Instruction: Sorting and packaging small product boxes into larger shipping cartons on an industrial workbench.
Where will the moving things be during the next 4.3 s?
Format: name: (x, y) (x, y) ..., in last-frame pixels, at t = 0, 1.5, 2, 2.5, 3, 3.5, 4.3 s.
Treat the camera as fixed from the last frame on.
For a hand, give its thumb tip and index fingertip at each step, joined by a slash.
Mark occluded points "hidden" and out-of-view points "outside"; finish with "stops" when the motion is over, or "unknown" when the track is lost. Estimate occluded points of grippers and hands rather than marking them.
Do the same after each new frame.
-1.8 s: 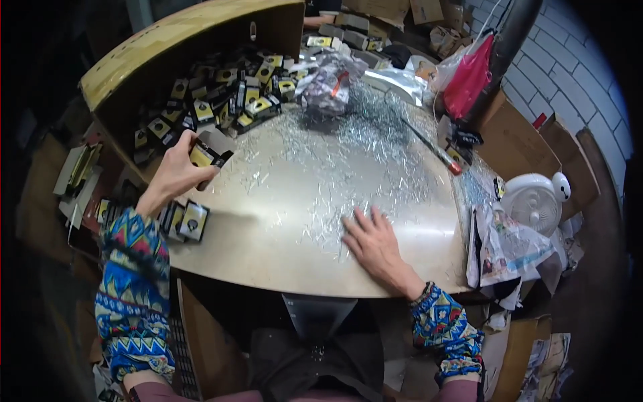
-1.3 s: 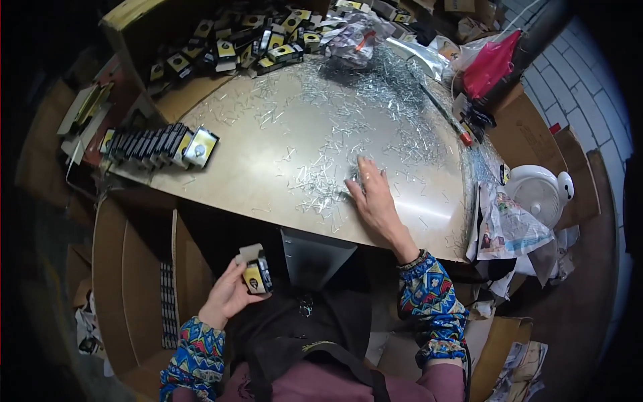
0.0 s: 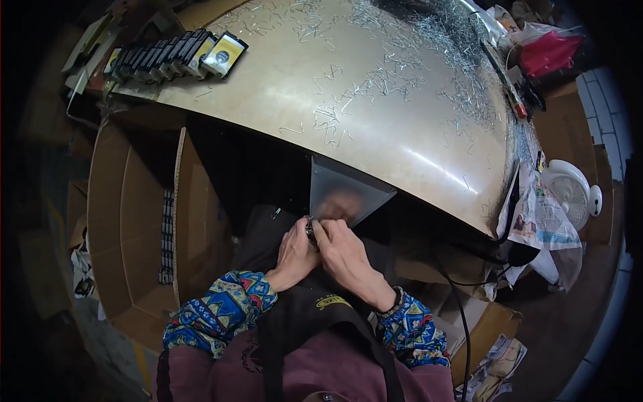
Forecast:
small black and yellow box: (312, 233) (320, 196) (320, 196) (326, 202) (323, 202) (327, 199) (244, 52)
left hand: (325, 249)/(308, 219) (334, 213)/(319, 169) (334, 208)/(319, 167) (339, 227)/(332, 183) (332, 212)/(323, 182) (337, 212)/(324, 172) (252, 59)/(250, 36)
right hand: (327, 241)/(318, 219) (360, 204)/(368, 185) (336, 207)/(337, 190) (338, 205)/(344, 181) (338, 206)/(342, 192) (353, 208)/(353, 190) (351, 114)/(356, 85)

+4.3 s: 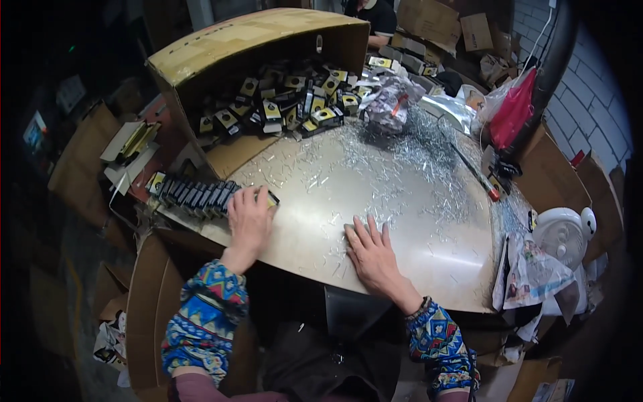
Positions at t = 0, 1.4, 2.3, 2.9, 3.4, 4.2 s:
small black and yellow box: hidden (276, 283) (334, 346) (323, 346) (326, 333) (348, 316)
bunch of metal pins: (354, 236) (386, 255) (339, 336) (323, 342) (324, 332) hidden
left hand: (272, 208)/(268, 189) (269, 264)/(281, 261) (342, 350)/(337, 335) (329, 353)/(320, 332) (338, 342)/(324, 313) (350, 332)/(341, 299)
right hand: (352, 247)/(353, 223) (405, 245)/(406, 228) (375, 292)/(383, 271) (337, 357)/(326, 341) (349, 335)/(349, 320) (359, 315)/(358, 306)

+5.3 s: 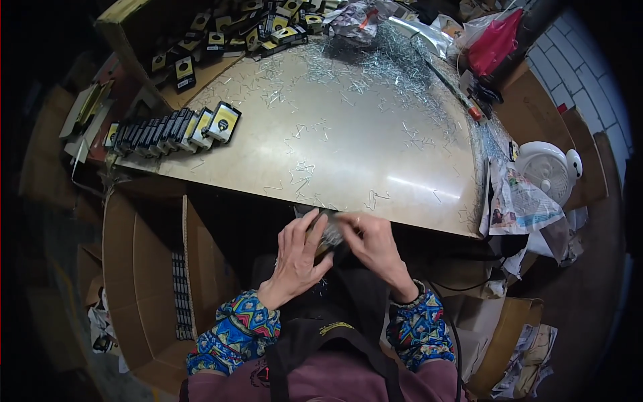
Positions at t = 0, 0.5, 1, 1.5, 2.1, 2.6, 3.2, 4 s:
small black and yellow box: (328, 236) (311, 230) (316, 235) (307, 229) (324, 227) (311, 233) (312, 235) (307, 231)
bunch of metal pins: (331, 232) (316, 221) (312, 224) (308, 226) (328, 222) (315, 226) (312, 225) (308, 224)
left hand: (325, 255)/(317, 211) (324, 245)/(300, 213) (324, 247)/(310, 216) (322, 245)/(297, 209) (324, 250)/(306, 207) (318, 248)/(302, 215) (314, 251)/(306, 213) (324, 246)/(298, 205)
right hand: (337, 226)/(334, 217) (338, 239)/(342, 202) (324, 231)/(324, 221) (322, 242)/(323, 212) (338, 224)/(335, 218) (330, 233)/(329, 215) (322, 229)/(321, 220) (322, 241)/(322, 221)

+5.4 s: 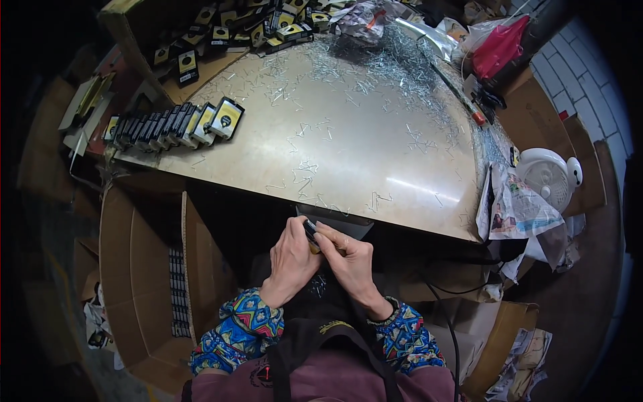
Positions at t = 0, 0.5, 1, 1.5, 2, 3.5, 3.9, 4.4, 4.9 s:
small black and yellow box: (312, 236) (311, 234) (312, 234) (315, 227) (387, 151) (242, 120) stops
small black and yellow box: hidden hidden hidden hidden hidden hidden (302, 125) (268, 252) (315, 284)
bunch of metal pins: hidden hidden hidden hidden hidden (421, 132) (379, 144) (355, 152) (324, 233)
left hand: (319, 243)/(305, 220) (315, 240)/(304, 221) (318, 241)/(307, 221) (325, 235)/(306, 208) (324, 224)/(311, 195) (254, 64)/(264, 56) (302, 132)/(293, 106) (261, 240)/(268, 234) (312, 271)/(313, 264)
right hand: (319, 238)/(319, 225) (321, 240)/(319, 230) (318, 241)/(317, 227) (330, 224)/(326, 210) (383, 167)/(384, 146) (409, 136)/(414, 122) (365, 162)/(376, 141) (344, 154)/(356, 131) (324, 229)/(342, 201)

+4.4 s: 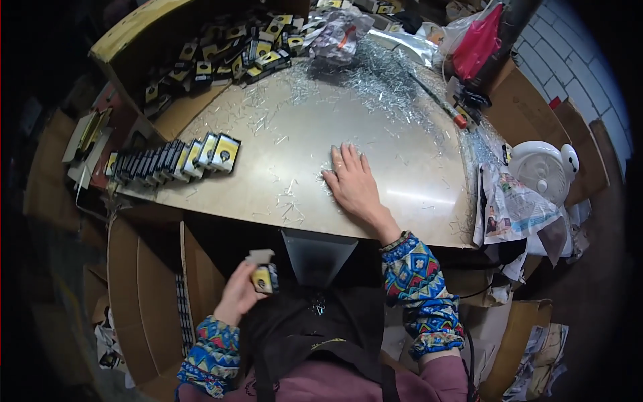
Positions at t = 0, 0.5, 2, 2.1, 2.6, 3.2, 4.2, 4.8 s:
small black and yellow box: (263, 275) (311, 303) (300, 272) (299, 272) (298, 262) (230, 164) stops
small black and yellow box: hidden hidden hidden hidden hidden hidden (303, 166) (246, 240)
bunch of metal pins: (337, 173) (311, 254) hidden hidden hidden hidden hidden hidden
bunch of metal pins: hidden hidden hidden hidden hidden hidden (359, 144) (349, 173)
left hand: (256, 264)/(262, 258) (307, 290)/(309, 284) (313, 280)/(296, 255) (313, 280)/(295, 255) (309, 269)/(295, 248) (223, 119)/(218, 109) (286, 169)/(290, 151) (242, 230)/(248, 217)
right hand: (326, 176)/(336, 152) (311, 251)/(325, 223) (311, 274)/(310, 263) (311, 274)/(310, 262) (311, 266)/(306, 256) (341, 161)/(344, 142) (341, 160)/(343, 140) (348, 169)/(352, 146)

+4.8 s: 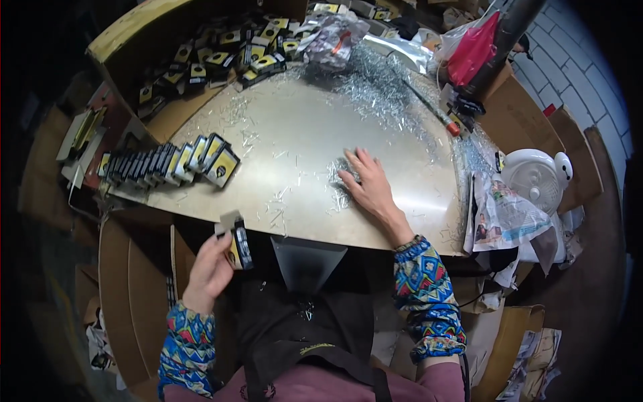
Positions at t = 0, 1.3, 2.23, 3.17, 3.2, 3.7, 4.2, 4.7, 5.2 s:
small black and yellow box: (237, 244) (297, 306) (297, 266) (292, 257) (292, 257) (295, 262) (297, 263) (320, 246) (240, 166)
bunch of metal pins: (343, 179) hidden (299, 258) (296, 248) (296, 248) (297, 254) hidden hidden hidden
left hand: (233, 234)/(240, 221) (304, 311)/(292, 290) (308, 275)/(287, 245) (303, 271)/(277, 235) (304, 271)/(277, 235) (309, 272)/(288, 245) (306, 269)/(287, 245) (315, 263)/(298, 227) (239, 163)/(235, 146)
right hand: (341, 175)/(346, 152) (302, 316)/(292, 300) (300, 268)/(304, 236) (312, 258)/(316, 244) (309, 260)/(312, 245) (307, 263)/(309, 243) (305, 263)/(304, 251) (344, 242)/(341, 230) (293, 163)/(300, 141)

